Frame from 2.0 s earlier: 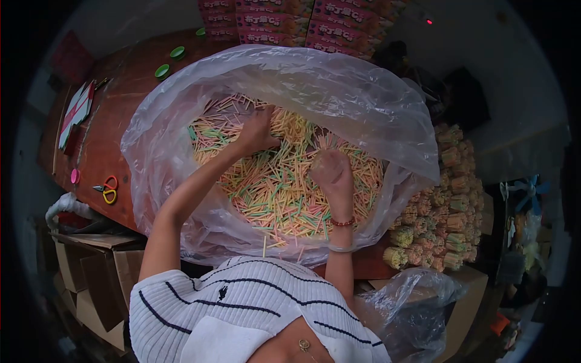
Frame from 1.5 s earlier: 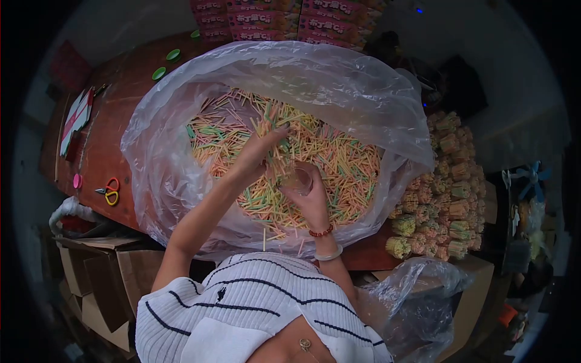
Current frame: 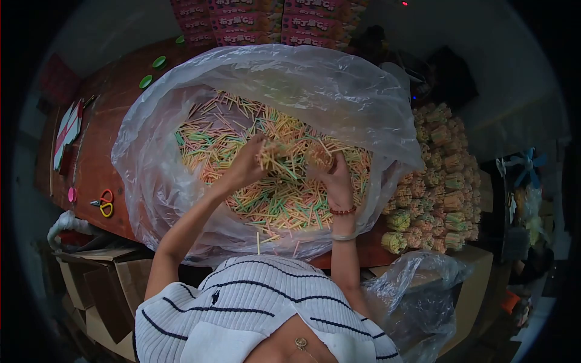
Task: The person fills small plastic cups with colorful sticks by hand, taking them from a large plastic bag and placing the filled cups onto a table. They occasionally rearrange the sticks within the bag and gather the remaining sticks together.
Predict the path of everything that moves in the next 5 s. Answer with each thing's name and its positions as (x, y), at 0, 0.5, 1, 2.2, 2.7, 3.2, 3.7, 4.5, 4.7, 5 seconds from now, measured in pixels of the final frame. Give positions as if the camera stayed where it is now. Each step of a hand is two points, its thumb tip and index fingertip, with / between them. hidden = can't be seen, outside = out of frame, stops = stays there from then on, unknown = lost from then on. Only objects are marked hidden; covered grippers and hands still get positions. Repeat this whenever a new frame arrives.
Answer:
small clear plastic cup: (320, 159) (295, 179) (310, 168) (301, 180) (319, 178) (309, 169) (297, 177) (296, 185) (295, 188) (288, 187)
handful of colorful sticks: (274, 157) (286, 160) (305, 156) (296, 164) (315, 174) (283, 166) (262, 147) (290, 168) hidden hidden
left hand: (279, 156)/(278, 145) (302, 163)/(300, 145) (254, 151)/(253, 116) (310, 165)/(312, 155) (253, 206)/(273, 167) (271, 175)/(278, 154) (277, 147)/(282, 140) (302, 165)/(307, 165) (306, 177)/(309, 174) (289, 170)/(304, 163)
right hand: (310, 166)/(320, 147) (274, 183)/(294, 156) (294, 175)/(310, 148) (285, 186)/(307, 156) (296, 187)/(322, 157) (295, 178)/(314, 152) (282, 187)/(299, 160) (277, 193)/(296, 159) (276, 195)/(289, 166) (275, 193)/(289, 164)

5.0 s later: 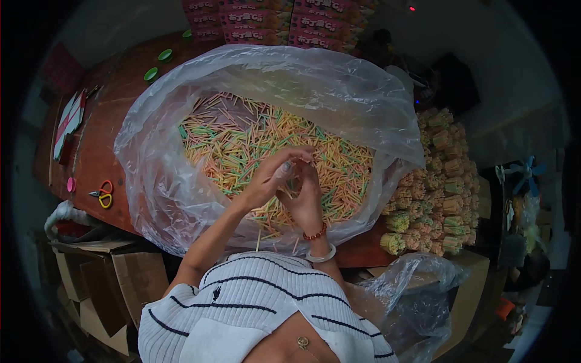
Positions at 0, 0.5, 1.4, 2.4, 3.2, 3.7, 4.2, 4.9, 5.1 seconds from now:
small clear plastic cup: (290, 183) (289, 182) (294, 179) (296, 179) (303, 183) (310, 184) (369, 209) hidden hidden
left hand: (294, 166)/(308, 160) (281, 181)/(285, 170) (283, 159)/(287, 155) (266, 174)/(271, 153) (295, 168)/(296, 162) (289, 172)/(293, 157) (334, 224)/(351, 184) (151, 176)/(128, 157) (149, 215)/(129, 214)
right hand: (277, 190)/(292, 161) (282, 192)/(297, 161) (281, 190)/(300, 157) (281, 185)/(300, 164) (292, 190)/(310, 167) (298, 191)/(321, 173) (356, 220)/(382, 195) (443, 169)/(440, 172) (361, 217)/(364, 224)

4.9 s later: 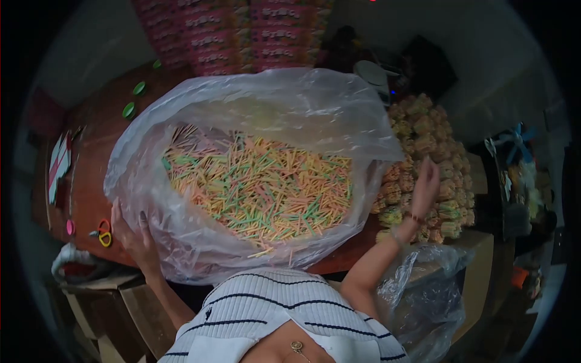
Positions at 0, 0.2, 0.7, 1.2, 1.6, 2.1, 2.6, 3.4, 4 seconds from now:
large clear plastic bag of colorful sticks: (254, 175) (248, 174) (244, 161) (245, 170) (240, 174) (243, 170) (243, 171) (246, 172) (245, 178)
thin pale stick: hidden hidden hidden hidden hidden hidden (289, 286) (317, 257) hidden
left hand: (141, 214)/(117, 200) (149, 248)/(129, 250) (122, 178)/(130, 170) (260, 274)/(262, 263) (272, 273)/(272, 266) (248, 212)/(243, 172) (223, 232)/(236, 212) (308, 259)/(307, 251) (305, 252)/(309, 241)
right hand: (426, 158)/(424, 161) (351, 220)/(356, 225) (358, 173)/(364, 160) (341, 204)/(357, 190) (285, 222)/(283, 213) (298, 176)/(299, 172) (306, 123)/(311, 125) (321, 145)/(322, 147) (315, 195)/(319, 193)

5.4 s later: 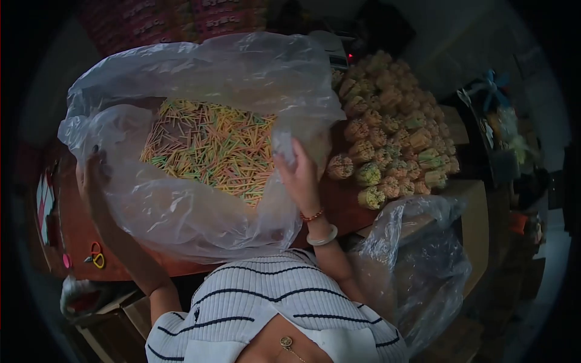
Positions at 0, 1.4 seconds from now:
left hand: (91, 155)/(96, 152) (166, 120)/(148, 95)
right hand: (275, 154)/(284, 136) (275, 97)/(307, 68)

